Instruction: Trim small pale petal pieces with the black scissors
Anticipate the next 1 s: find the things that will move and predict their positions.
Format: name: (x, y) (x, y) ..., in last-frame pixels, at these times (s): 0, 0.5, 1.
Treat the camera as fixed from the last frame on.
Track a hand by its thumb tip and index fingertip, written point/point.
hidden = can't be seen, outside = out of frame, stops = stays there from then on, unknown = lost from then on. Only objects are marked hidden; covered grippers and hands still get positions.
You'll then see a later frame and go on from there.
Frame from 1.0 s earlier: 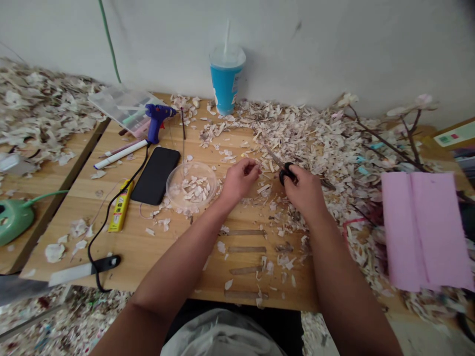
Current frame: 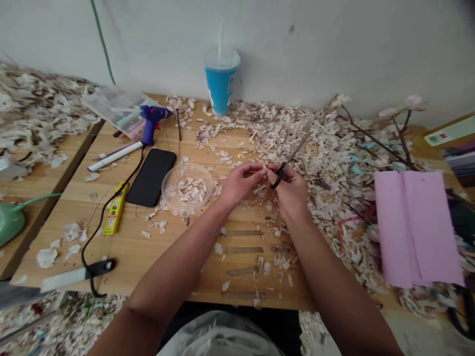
black-handled scissors: (286, 164) (285, 162) (264, 170)
small pale petal piece: (265, 168) (256, 163) (249, 157)
left hand: (270, 172)/(267, 169) (256, 164)/(256, 162) (249, 158)/(247, 158)
right hand: (268, 169)/(269, 166) (266, 171)/(265, 168) (258, 182)/(264, 181)

